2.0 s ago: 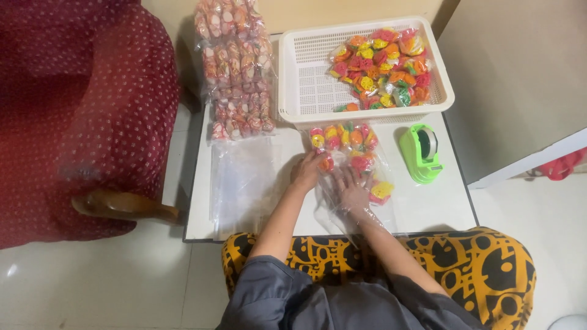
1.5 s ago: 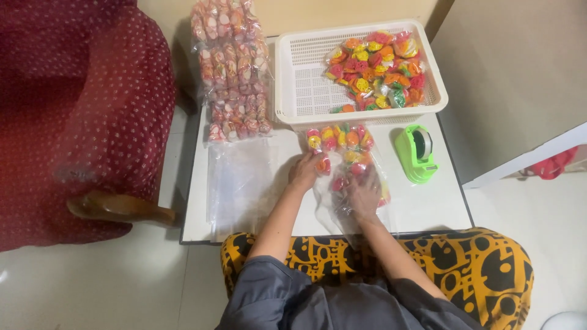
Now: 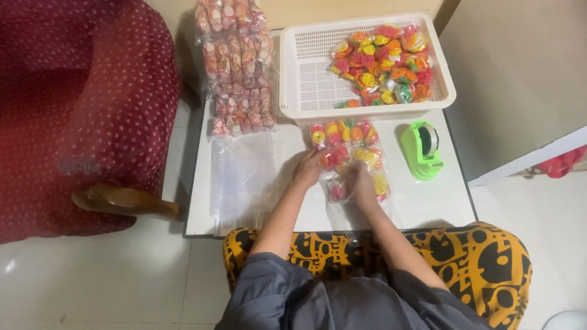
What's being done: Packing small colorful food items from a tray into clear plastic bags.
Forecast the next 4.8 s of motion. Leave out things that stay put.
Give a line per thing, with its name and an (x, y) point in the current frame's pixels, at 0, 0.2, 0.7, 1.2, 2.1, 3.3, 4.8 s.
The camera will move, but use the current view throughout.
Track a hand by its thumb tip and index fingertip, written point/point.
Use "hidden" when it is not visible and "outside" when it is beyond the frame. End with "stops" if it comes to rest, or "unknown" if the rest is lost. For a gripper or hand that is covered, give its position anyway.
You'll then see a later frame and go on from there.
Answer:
left hand: (319, 166)/(329, 152) (321, 166)/(329, 152) (324, 166)/(327, 151) (322, 166)/(327, 150) (323, 166)/(326, 150) (322, 168)/(327, 150) (320, 164)/(319, 158)
right hand: (355, 159)/(347, 170) (355, 165)/(347, 170) (344, 186)/(346, 171) (351, 181)/(351, 173) (353, 190)/(350, 171) (362, 177)/(368, 167) (358, 186)/(363, 160)

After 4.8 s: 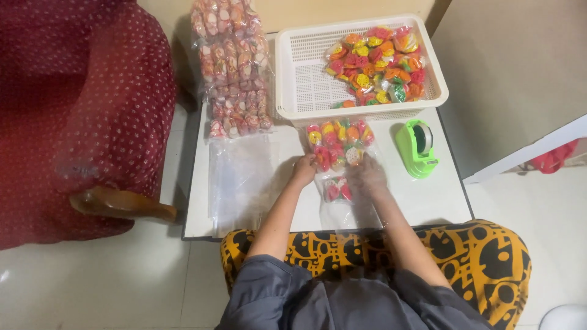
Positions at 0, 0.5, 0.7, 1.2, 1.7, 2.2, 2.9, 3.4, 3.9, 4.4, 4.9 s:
yellow and pink snack packet: hidden hidden hidden hidden hidden hidden (369, 180) (371, 178) (365, 169) (366, 165) (368, 159)
right hand: (355, 185)/(359, 159) (346, 185)/(353, 176) (345, 192)/(352, 160) (349, 192)/(355, 161) (347, 185)/(347, 161) (348, 189)/(347, 175) (366, 200)/(365, 196) (362, 194)/(358, 183) (355, 188)/(376, 168) (366, 178)/(378, 170) (360, 170)/(364, 166)

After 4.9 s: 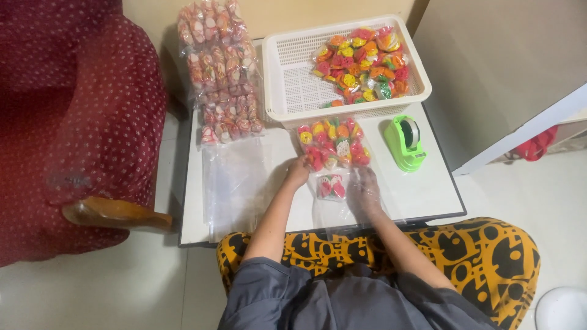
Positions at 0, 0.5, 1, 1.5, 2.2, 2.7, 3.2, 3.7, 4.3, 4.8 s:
red, white and green snack packet: (331, 187) (331, 187) (331, 187) (339, 182) (344, 176) (330, 172) (326, 168) (323, 170) (328, 160) (330, 161)
right hand: (353, 166)/(357, 162) (343, 190)/(344, 175) (337, 204)/(336, 182) (345, 185)/(345, 177) (341, 185)/(354, 177) (323, 181)/(337, 169) (331, 164)/(332, 166) (311, 178)/(327, 164) (323, 168)/(336, 155) (319, 173)/(339, 164)

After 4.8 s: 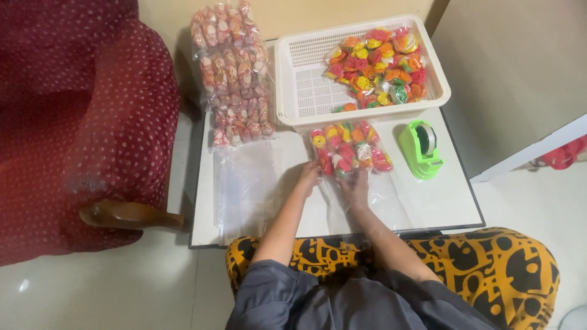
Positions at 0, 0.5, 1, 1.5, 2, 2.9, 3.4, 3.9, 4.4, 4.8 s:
right hand: (330, 178)/(350, 169) (336, 181)/(343, 180) (337, 187)/(340, 174) (327, 188)/(332, 167) (371, 191)/(383, 183) (365, 191)/(366, 176) (369, 185)/(372, 171) (366, 192)/(361, 169) (362, 199)/(361, 176) (371, 253)/(371, 251)

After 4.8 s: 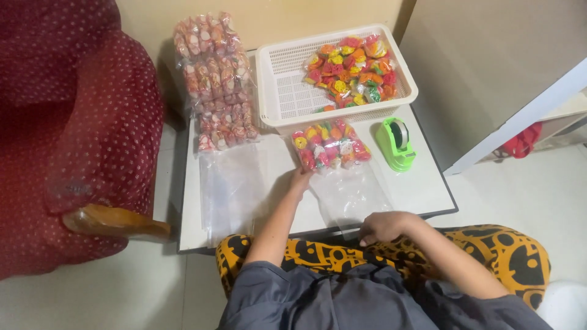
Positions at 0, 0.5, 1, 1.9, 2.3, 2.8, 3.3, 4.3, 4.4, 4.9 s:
clear plastic bag of colorful snack packets: (338, 166) (338, 163) (335, 155) (331, 157) stops
left hand: (315, 171)/(309, 167) (316, 174)/(310, 180) (302, 165)/(302, 164) (286, 153)/(291, 146) (297, 162)/(295, 142) (293, 147)/(296, 142) (294, 148)/(292, 148) (284, 145)/(287, 147) (281, 145)/(283, 145) (287, 148)/(284, 137)
right hand: (360, 242)/(360, 241) (372, 162)/(375, 171) (372, 146)/(374, 150) (381, 128)/(380, 121) (378, 127)/(380, 125) (374, 126)/(377, 124) (379, 128)/(378, 131) (376, 134)/(370, 142) (378, 133)/(372, 140) (370, 136)/(375, 126)

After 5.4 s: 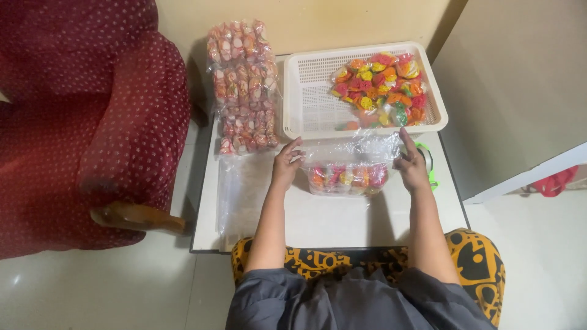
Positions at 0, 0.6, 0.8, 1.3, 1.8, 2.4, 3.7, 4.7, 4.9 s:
left hand: (303, 160)/(300, 138) (309, 169)/(308, 148) (307, 168)/(308, 149) (303, 164)/(302, 153) (304, 159)/(299, 157) (301, 156)/(302, 158) (304, 160)/(306, 165) stops
right hand: (395, 164)/(402, 131) (388, 164)/(400, 144) (385, 164)/(396, 145) (390, 158)/(396, 150) (390, 156)/(392, 157) (393, 157)/(393, 157) (392, 158)/(389, 166) (391, 163)/(392, 171) (390, 163)/(389, 172)

